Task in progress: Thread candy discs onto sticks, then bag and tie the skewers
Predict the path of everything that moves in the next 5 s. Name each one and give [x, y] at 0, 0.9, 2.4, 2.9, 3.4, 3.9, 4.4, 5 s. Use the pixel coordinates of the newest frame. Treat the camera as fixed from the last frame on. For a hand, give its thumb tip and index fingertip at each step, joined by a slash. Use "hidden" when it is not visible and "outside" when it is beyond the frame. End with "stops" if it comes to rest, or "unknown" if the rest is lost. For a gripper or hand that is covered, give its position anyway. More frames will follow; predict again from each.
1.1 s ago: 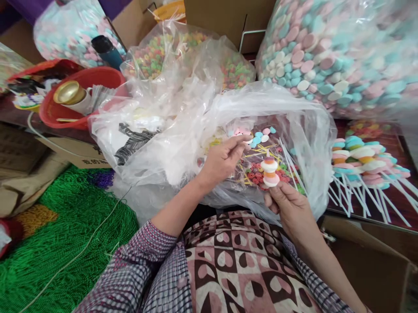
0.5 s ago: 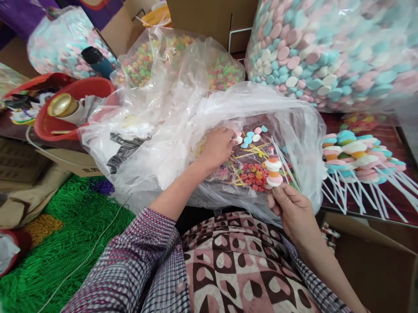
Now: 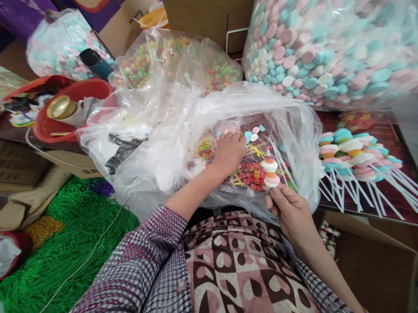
candy skewer with orange gummy: [270, 173] hidden [232, 181] [233, 183] [234, 183] [222, 180] [219, 177] [208, 176]
blue and pink candy disc pair: hidden [245, 163] [216, 163] [213, 163] [216, 165] [212, 162] [209, 164] [203, 159]
left hand: [246, 149]/[243, 142] [245, 157]/[242, 156] [215, 164]/[216, 159] [213, 162]/[213, 159] [217, 166]/[217, 163] [211, 163]/[213, 161] [209, 155]/[213, 158] [205, 150]/[208, 156]

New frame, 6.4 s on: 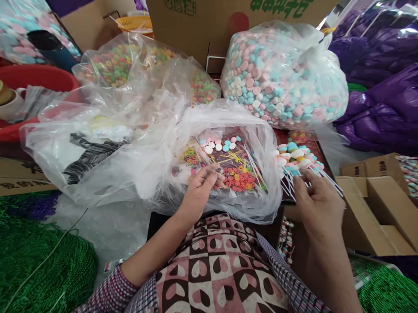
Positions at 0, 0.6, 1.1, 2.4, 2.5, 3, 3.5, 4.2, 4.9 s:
white skewer stick: hidden hidden [246, 151] [221, 141] [222, 141] [246, 151] [236, 160] [238, 166] [215, 187]
blue candy disc: hidden hidden hidden hidden hidden [222, 167] [215, 173] [210, 180] [199, 172]
white candy disc: hidden hidden hidden hidden hidden [215, 163] [212, 169] [209, 176] [197, 170]
left hand: [218, 172]/[219, 167] [208, 174]/[211, 169] [209, 171]/[211, 166] [207, 154]/[209, 154] [207, 154]/[209, 154] [215, 161]/[211, 161] [217, 169]/[216, 168] [210, 183]/[210, 172] [201, 172]/[201, 169]
right hand: [292, 177]/[293, 169] [250, 163]/[250, 163] [248, 159]/[248, 161] [226, 148]/[225, 146] [226, 147]/[225, 146] [224, 164]/[226, 166] [215, 169]/[218, 171] [210, 181]/[210, 174] [209, 196]/[204, 202]

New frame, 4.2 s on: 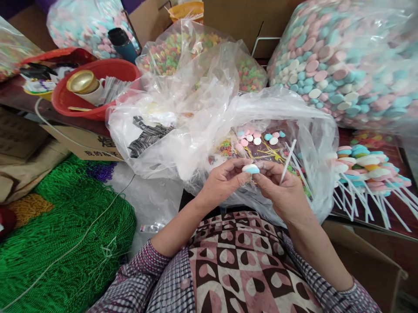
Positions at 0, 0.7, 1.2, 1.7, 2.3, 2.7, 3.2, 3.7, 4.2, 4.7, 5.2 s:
white skewer stick: [287, 162] [254, 179] [249, 182] [246, 184] [260, 173] [261, 173] [260, 175] [246, 175] [250, 177] [248, 182] [249, 187]
blue candy disc: [251, 171] [239, 162] [242, 166] [234, 164] [261, 177] [262, 179] [262, 180] [249, 178] [252, 180] [253, 188] [253, 191]
white candy disc: [250, 167] [237, 160] [240, 163] [232, 162] [260, 173] [262, 174] [261, 175] [247, 174] [250, 175] [250, 184] [250, 187]
yellow gummy ring: hidden hidden hidden hidden hidden hidden hidden [232, 151] [234, 156] [237, 162] [239, 168]
left hand: [253, 174]/[252, 163] [243, 162]/[239, 159] [246, 167]/[244, 162] [237, 165]/[236, 159] [242, 165]/[249, 159] [227, 152]/[227, 152] [222, 151]/[226, 150] [239, 158]/[241, 153] [247, 168]/[245, 165] [236, 159]/[238, 158] [242, 166]/[240, 168]
right hand: [252, 173]/[251, 166] [249, 187]/[239, 192] [243, 187]/[238, 199] [248, 192]/[241, 198] [258, 181]/[255, 193] [260, 182]/[254, 190] [259, 184]/[251, 191] [246, 183]/[240, 190] [251, 185]/[244, 192] [251, 193]/[245, 202] [251, 198]/[258, 213]

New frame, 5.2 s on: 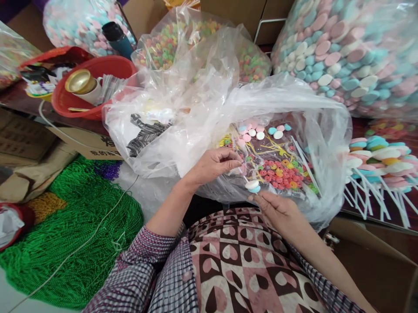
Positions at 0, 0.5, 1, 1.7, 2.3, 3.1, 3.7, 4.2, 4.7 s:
white skewer stick: [251, 184] [255, 177] [255, 179] [257, 177] [256, 177] [282, 171] [293, 171] [294, 172] [291, 141]
blue candy disc: [255, 189] [260, 183] [259, 184] [261, 183] [259, 182] [283, 177] [294, 178] [296, 178] [291, 145]
white candy disc: [252, 184] [257, 179] [256, 180] [259, 178] [257, 177] [282, 173] [294, 173] [295, 173] [292, 141]
yellow gummy ring: [240, 164] [241, 158] [241, 157] [244, 156] [245, 158] [280, 166] [292, 166] [292, 167] [290, 132]
left hand: [243, 163]/[241, 165] [245, 155]/[240, 154] [243, 155]/[241, 154] [247, 156]/[243, 154] [246, 159]/[244, 156] [251, 141]/[257, 139] [248, 136]/[246, 136] [251, 131]/[253, 131] [272, 152]/[268, 152]
right hand: [253, 196]/[261, 211] [259, 189]/[253, 198] [256, 190]/[253, 201] [259, 187]/[251, 195] [258, 188]/[250, 194] [278, 181]/[270, 189] [290, 180]/[279, 190] [293, 181]/[280, 191] [280, 151]/[273, 160]

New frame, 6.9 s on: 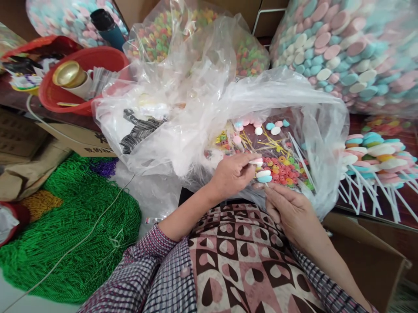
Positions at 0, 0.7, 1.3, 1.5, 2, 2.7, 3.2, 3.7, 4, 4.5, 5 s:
white skewer stick: [263, 175] [275, 169] [268, 170] [261, 170] [246, 168] [245, 169] [248, 169] [280, 161] [274, 165] [248, 172] [248, 174]
blue candy disc: [265, 179] [277, 174] [270, 176] [263, 175] [249, 172] [248, 174] [251, 174] [282, 168] [275, 170] [251, 177] [251, 178]
white candy disc: [263, 174] [276, 170] [270, 171] [262, 171] [247, 168] [246, 169] [249, 169] [282, 162] [275, 166] [249, 172] [249, 174]
yellow gummy ring: [260, 169] [274, 164] [267, 166] [259, 165] hidden hidden hidden [280, 158] [273, 161] hidden hidden
pink and white candy disc pair: [256, 161] [273, 157] [266, 159] [257, 158] [241, 159] [240, 160] [244, 161] [279, 151] [271, 154] [241, 164] [242, 166]
green gummy ring: hidden hidden hidden hidden [232, 147] [233, 148] [240, 154] [278, 145] [270, 148] [239, 159] [239, 160]
left hand: [254, 165]/[262, 157] [223, 140]/[223, 138] [228, 146]/[226, 145] [227, 146]/[227, 145] [232, 147]/[237, 142] [234, 148]/[236, 144] [249, 149]/[245, 154] [228, 145]/[232, 145] [228, 151]/[227, 151] [236, 143]/[232, 143] [240, 145]/[239, 147]
right hand: [262, 186]/[258, 198] [271, 179]/[263, 185] [265, 180]/[258, 186] [258, 180]/[251, 185] [245, 176]/[240, 184] [244, 178]/[239, 184] [243, 179]/[241, 187] [273, 170]/[267, 171] [267, 173]/[261, 175] [247, 182]/[241, 187] [247, 183]/[239, 188]

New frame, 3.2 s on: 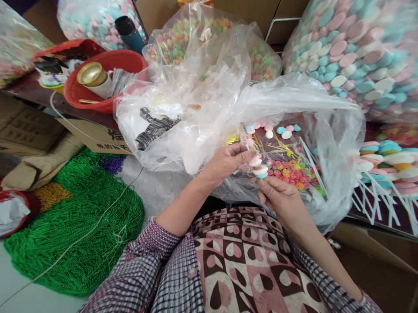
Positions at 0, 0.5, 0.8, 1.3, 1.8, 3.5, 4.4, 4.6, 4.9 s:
white skewer stick: [259, 170] [293, 164] [285, 167] [258, 173] [258, 175] [333, 147] [295, 147] [290, 149] [274, 178]
blue candy disc: [262, 175] [294, 170] [287, 172] [261, 178] [261, 179] [334, 153] [295, 153] [290, 154] [278, 183]
white candy disc: [260, 170] [294, 165] [287, 168] [260, 173] [259, 175] [335, 148] [295, 147] [290, 149] [276, 179]
yellow gummy ring: hidden [292, 160] [285, 163] hidden hidden [334, 142] [295, 142] [290, 145] [272, 173]
pink and white candy disc pair: [255, 162] [291, 153] [283, 156] [252, 165] [253, 167] [334, 135] [296, 135] [289, 137] [268, 168]
green gummy ring: [252, 155] [291, 147] [282, 150] [249, 160] [250, 161] [336, 128] [296, 129] [290, 131] [265, 162]
white candy disc: hidden hidden hidden hidden hidden [295, 145] [274, 160] [266, 160] [260, 150]
left hand: [262, 150]/[257, 155] [239, 146]/[242, 146] [238, 152]/[236, 153] [249, 144]/[244, 143] [252, 145]/[250, 148] [296, 145]/[298, 145] [275, 161]/[275, 158] [271, 158]/[266, 154] [265, 149]/[259, 142]
right hand: [254, 179]/[251, 187] [285, 172]/[278, 173] [279, 174]/[272, 177] [258, 182]/[250, 188] [258, 183]/[249, 188] [320, 155]/[306, 166] [275, 160]/[278, 157] [283, 162]/[278, 167] [278, 189]/[267, 195]

